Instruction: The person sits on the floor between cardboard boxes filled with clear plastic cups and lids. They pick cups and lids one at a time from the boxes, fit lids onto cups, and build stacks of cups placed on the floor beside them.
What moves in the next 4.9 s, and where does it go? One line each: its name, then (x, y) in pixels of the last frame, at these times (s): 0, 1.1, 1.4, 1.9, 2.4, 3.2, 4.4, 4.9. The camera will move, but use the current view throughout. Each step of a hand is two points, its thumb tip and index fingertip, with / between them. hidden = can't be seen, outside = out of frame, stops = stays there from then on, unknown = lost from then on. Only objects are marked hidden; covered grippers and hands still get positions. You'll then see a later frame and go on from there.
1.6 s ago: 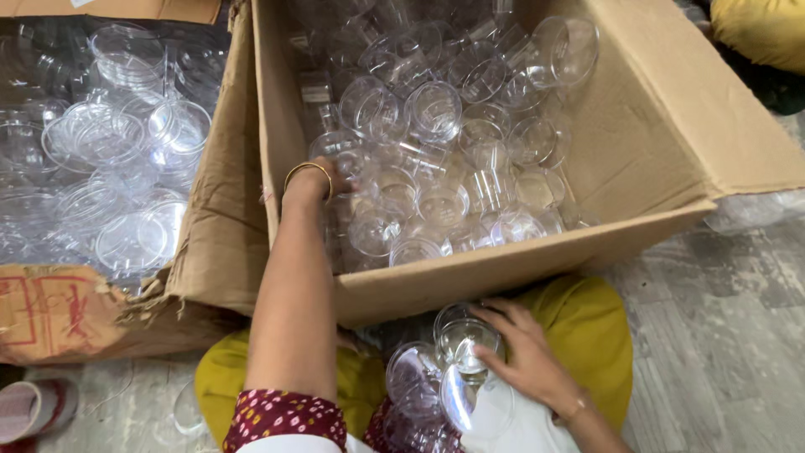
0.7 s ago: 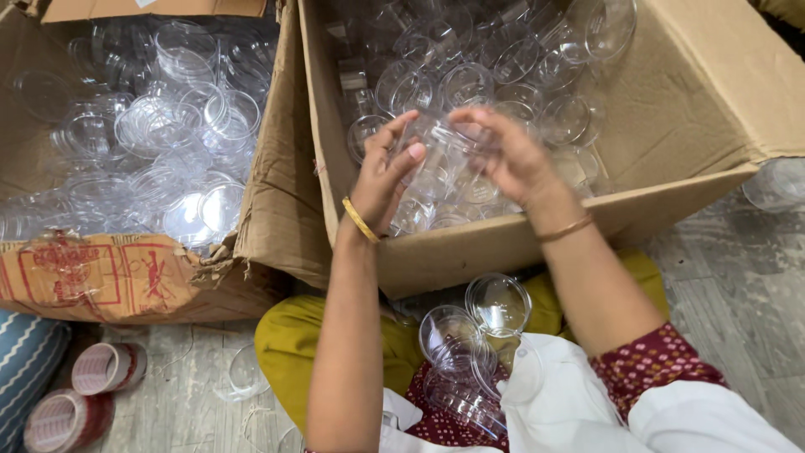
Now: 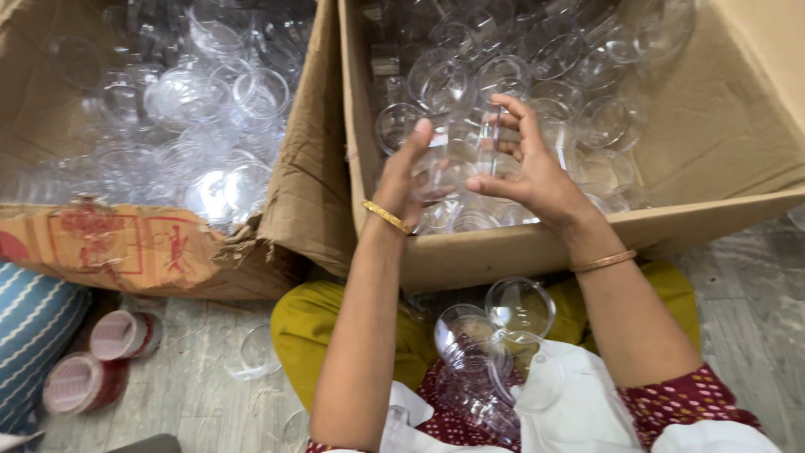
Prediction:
clear round plastic lid: (491, 147) (472, 161) (468, 161) (465, 164) (463, 169) (487, 151) (495, 155) (492, 158)
left hand: (420, 129)/(435, 130) (430, 131)/(442, 134) (428, 134)/(437, 136) (427, 136)/(428, 119) (413, 128)/(415, 118) (473, 165)/(447, 116) (483, 178)/(465, 120) (480, 174)/(462, 122)
right hand: (469, 189)/(495, 96) (455, 212)/(469, 115) (456, 214)/(468, 119) (455, 219)/(461, 121) (457, 228)/(455, 129) (476, 201)/(494, 94) (488, 209)/(489, 114) (486, 210)/(486, 115)

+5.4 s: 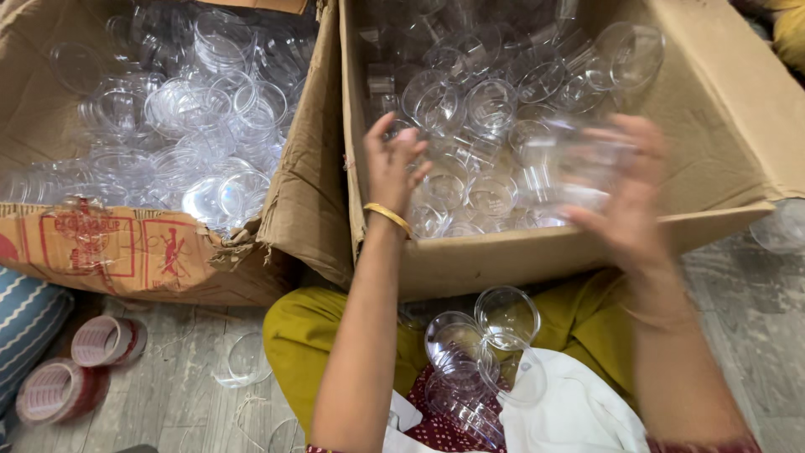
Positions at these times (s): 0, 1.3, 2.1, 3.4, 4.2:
clear plastic cup: (566, 166) hidden hidden hidden (703, 368)
clear round plastic lid: (609, 170) hidden hidden hidden (712, 369)
clear plastic cup: hidden hidden (446, 180) (452, 159) (427, 147)
clear round plastic lid: hidden hidden hidden (501, 334) (510, 150)
left hand: (408, 136)/(391, 122) (402, 149)/(395, 138) (440, 130)/(393, 112) (420, 139)/(442, 114) (380, 131)/(399, 114)
right hand: (566, 219)/(620, 127) (438, 235)/(424, 234) (471, 178)/(466, 151) (508, 288)/(496, 293) (521, 138)/(524, 129)

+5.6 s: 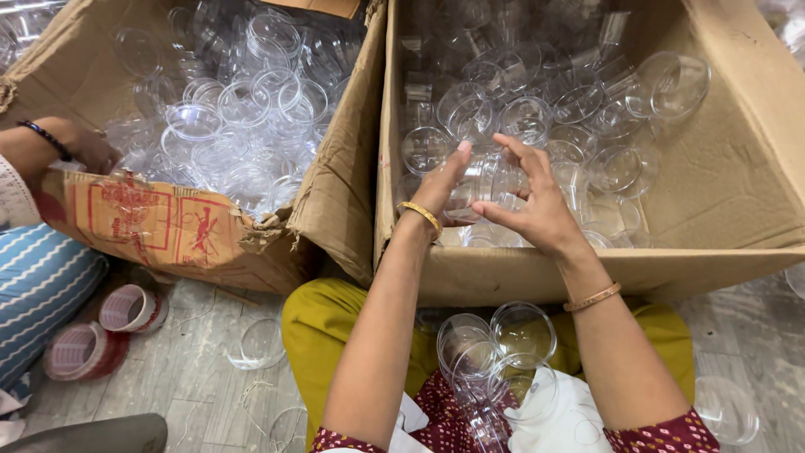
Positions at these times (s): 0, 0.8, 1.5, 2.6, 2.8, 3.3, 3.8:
clear plastic cup: (475, 182) (479, 165) (480, 169) (472, 177) (470, 174) (484, 182) (489, 178)
clear round plastic lid: (501, 179) (508, 169) (508, 170) (485, 169) (490, 177) (493, 180) (493, 173)
left hand: (465, 146)/(468, 158) (492, 168)/(474, 117) (486, 162)/(474, 137) (412, 139)/(450, 144) (419, 135)/(455, 142) (443, 135)/(453, 155) (474, 147)/(452, 170)
right hand: (475, 211)/(497, 138) (499, 188)/(513, 134) (495, 191)/(511, 137) (483, 225)/(500, 155) (483, 220)/(499, 153) (510, 185)/(507, 157) (514, 181)/(507, 163)

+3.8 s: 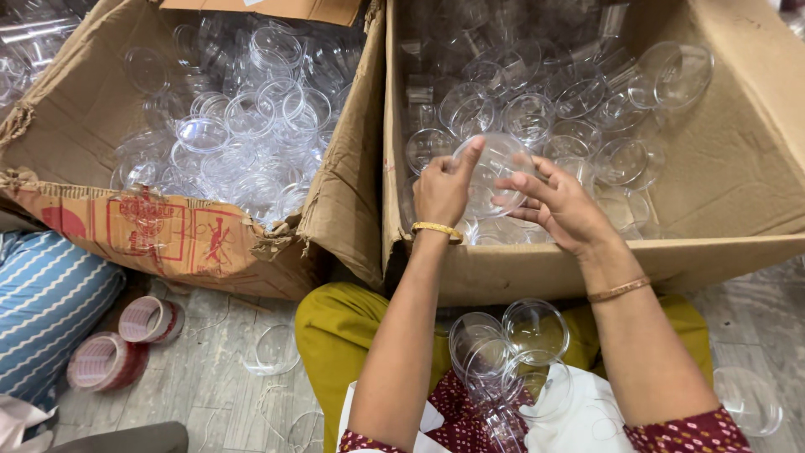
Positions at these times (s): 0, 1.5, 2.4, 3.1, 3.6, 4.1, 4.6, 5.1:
clear plastic cup: (493, 176) (725, 270) (786, 386) hidden hidden (779, 402) stops
clear round plastic lid: (497, 171) (753, 283) (802, 392) hidden hidden (797, 402) stops
clear plastic cup: hidden hidden hidden (480, 161) (469, 165) (473, 128) (455, 142) (477, 175)
clear round plastic lid: hidden hidden hidden (477, 337) (477, 337) (477, 337) (476, 342) (533, 154)
left hand: (477, 147)/(456, 170) (483, 216)/(492, 206) (489, 218)/(488, 203) (489, 199)/(481, 190) (483, 178)/(458, 156) (490, 158)/(429, 123) (416, 144)/(436, 131) (447, 142)/(474, 157)
right hand: (519, 179)/(511, 161) (657, 308)/(773, 276) (736, 382)/outside (490, 178)/(484, 148) (473, 183)/(485, 146) (491, 176)/(530, 113) (469, 373)/(464, 326) (527, 142)/(552, 104)

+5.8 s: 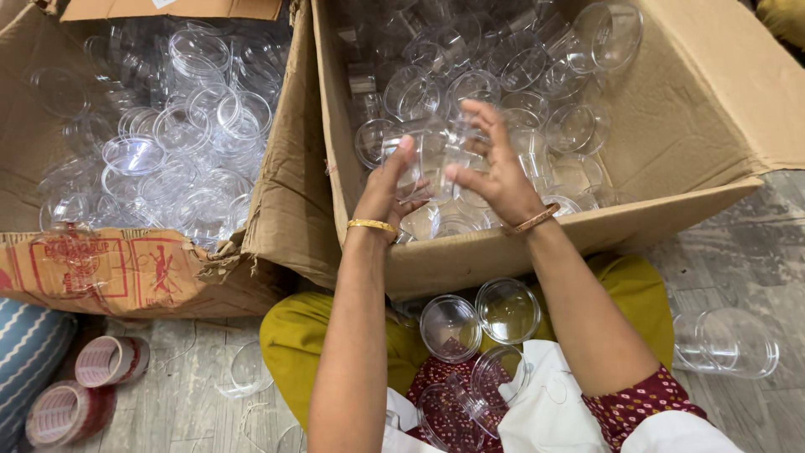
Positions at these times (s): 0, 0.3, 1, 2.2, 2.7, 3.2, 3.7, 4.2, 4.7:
clear plastic cup: (425, 160) (424, 161) (422, 163) (747, 286) (762, 337) (762, 332) (775, 342) stops
clear round plastic lid: (459, 151) (453, 158) (448, 161) (782, 291) (777, 338) (777, 333) (786, 343) stops
left hand: (401, 143)/(417, 150) (405, 145)/(419, 151) (408, 145)/(420, 153) (427, 164)/(423, 151) (434, 172)/(431, 161) (438, 174)/(436, 164) (438, 178)/(436, 162) (449, 186)/(446, 168) (446, 184)/(441, 168)
right hand: (442, 175)/(465, 99) (431, 196)/(458, 110) (429, 205)/(444, 120) (714, 304)/outside (719, 348)/(800, 310) (721, 345)/(803, 304) (585, 171)/(600, 121) (481, 208)/(452, 173) (489, 195)/(475, 153)

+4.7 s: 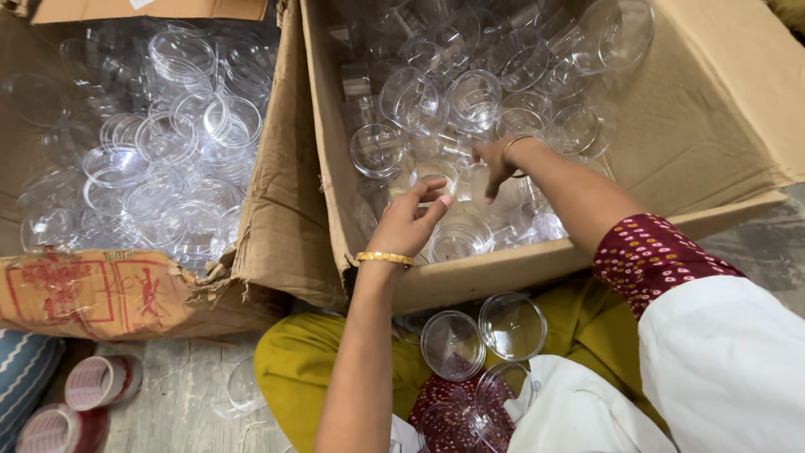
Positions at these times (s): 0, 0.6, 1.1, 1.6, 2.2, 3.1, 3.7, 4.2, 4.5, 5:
clear plastic cup: (484, 182) (403, 148) (435, 173) (437, 168) (394, 166) (400, 172) (422, 181) (431, 190) (432, 194) (447, 185)
clear plastic cup: hidden (415, 156) (462, 152) (462, 138) (494, 289) (472, 376) stops
clear round plastic lid: (512, 326) (512, 326) (512, 326) (512, 326) (512, 326) (518, 326) (459, 181) (459, 192) (457, 194) (477, 193)
left hand: (448, 200)/(442, 181) (389, 159)/(350, 150) (468, 200)/(399, 129) (466, 187)/(413, 137) (395, 164)/(331, 139) (364, 155)/(360, 135) (387, 160)/(404, 139) (416, 161)/(422, 149) (421, 157)/(425, 142) (444, 186)/(432, 130)
right hand: (492, 204)/(476, 158) (453, 189)/(449, 134) (476, 146)/(484, 170) (483, 101)/(487, 150) (533, 236)/(528, 263) (539, 309)/(538, 281) (445, 216)/(465, 165) (445, 231)/(460, 144) (444, 235)/(454, 150) (481, 178)/(468, 147)

